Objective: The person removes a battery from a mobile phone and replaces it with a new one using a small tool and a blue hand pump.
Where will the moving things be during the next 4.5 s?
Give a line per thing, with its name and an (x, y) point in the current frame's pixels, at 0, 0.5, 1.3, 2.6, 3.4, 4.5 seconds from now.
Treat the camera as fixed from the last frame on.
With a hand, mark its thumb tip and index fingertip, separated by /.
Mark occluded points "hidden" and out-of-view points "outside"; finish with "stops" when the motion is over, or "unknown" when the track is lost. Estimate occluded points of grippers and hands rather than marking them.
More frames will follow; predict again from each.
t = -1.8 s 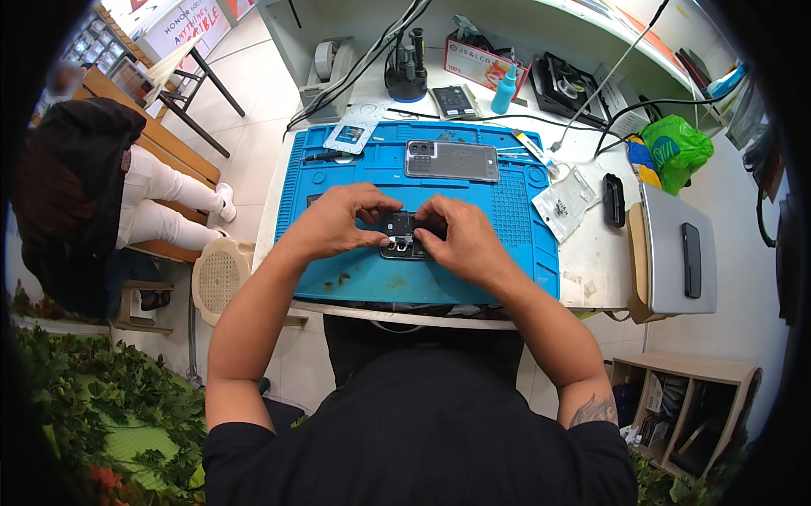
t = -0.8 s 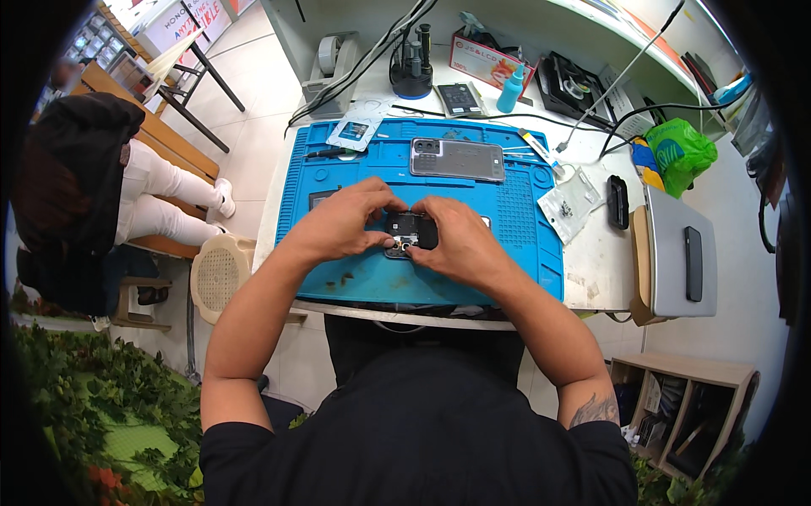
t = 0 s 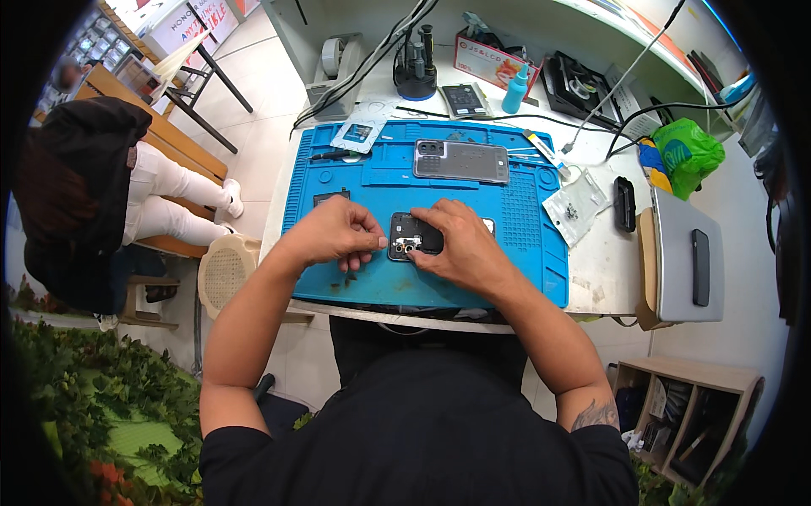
black and green precision screwdriver: (332, 154) (332, 154) (332, 154) (332, 154) (329, 153) (429, 117)
left hand: (382, 245)/(376, 244) (383, 248)/(377, 252) (384, 248)/(380, 239) (388, 261)/(394, 219) (316, 162)/(315, 146) (442, 141)/(425, 71)
right hand: (415, 255)/(415, 215) (413, 253)/(414, 212) (411, 257)/(412, 218) (424, 235)/(423, 220) stops

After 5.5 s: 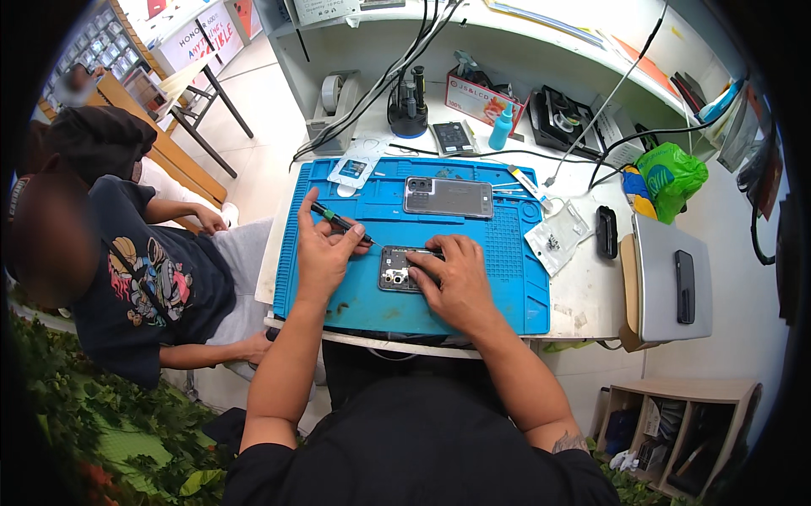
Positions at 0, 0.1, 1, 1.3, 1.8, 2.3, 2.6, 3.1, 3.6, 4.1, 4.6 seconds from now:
black and green precision screwdriver: (340, 223) (340, 224) (342, 223) (343, 223) (365, 236) (377, 235) (380, 241) (381, 238) (354, 210) (400, 163) (434, 167)
right hand: (415, 272)/(412, 257) (417, 272)/(413, 256) (420, 271)/(413, 256) (419, 271)/(413, 255) (416, 298)/(421, 266) (416, 310)/(430, 270) (414, 313)/(428, 273) (416, 317)/(427, 278) (415, 301)/(415, 270) (396, 303)/(408, 267) (395, 304)/(408, 265)

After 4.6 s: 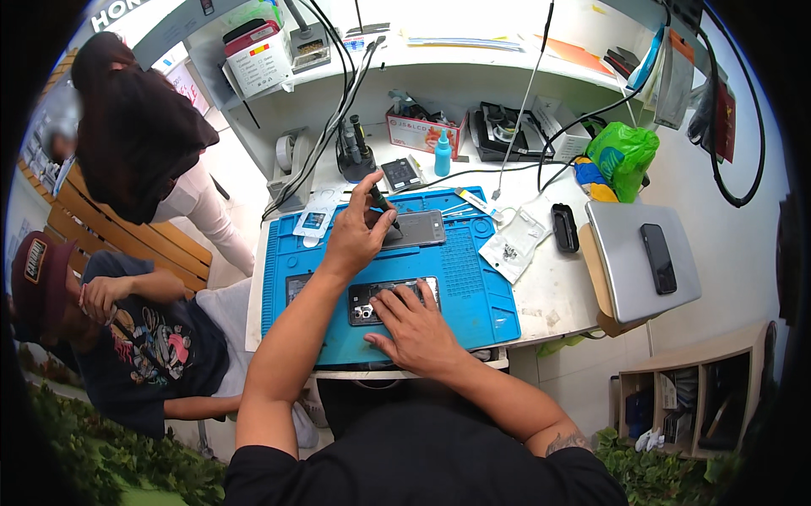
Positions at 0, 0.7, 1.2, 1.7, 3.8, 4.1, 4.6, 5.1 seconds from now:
black and green precision screwdriver: (381, 206) (333, 265) (337, 263) (345, 271) (375, 211) (335, 230) (326, 254) (330, 256)
left hand: (392, 215)/(379, 172) (347, 272)/(313, 235) (352, 270)/(321, 234) (364, 277)/(348, 246) (388, 211)/(371, 182) (344, 228)/(318, 197) (333, 250)/(311, 228) (335, 251)/(313, 227)

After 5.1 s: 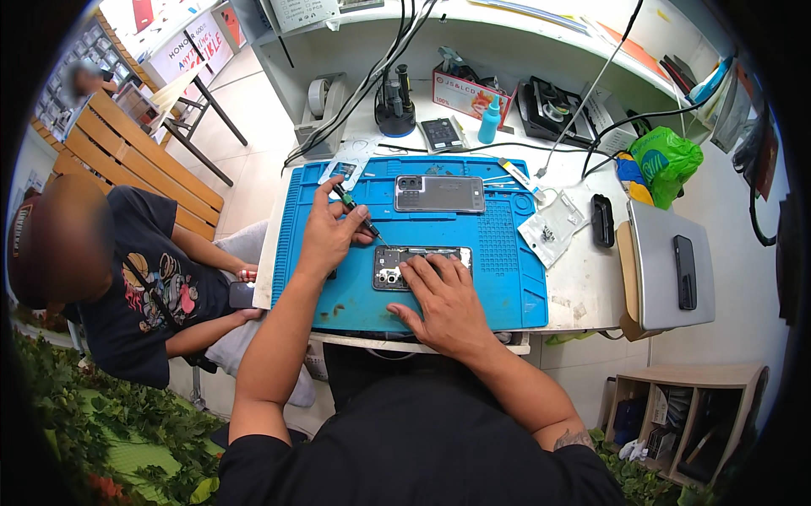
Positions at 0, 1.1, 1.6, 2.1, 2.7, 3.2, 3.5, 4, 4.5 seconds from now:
black and green precision screwdriver: (356, 211) (382, 232) (381, 233) (357, 205) (418, 152) (388, 156) (350, 247) (353, 256) (351, 257)
left hand: (364, 206)/(341, 179) (386, 228)/(394, 212) (385, 232)/(404, 217) (368, 219)/(382, 171) (427, 163)/(415, 114) (399, 161)/(368, 120) (366, 245)/(337, 215) (365, 254)/(336, 228) (365, 256)/(333, 226)

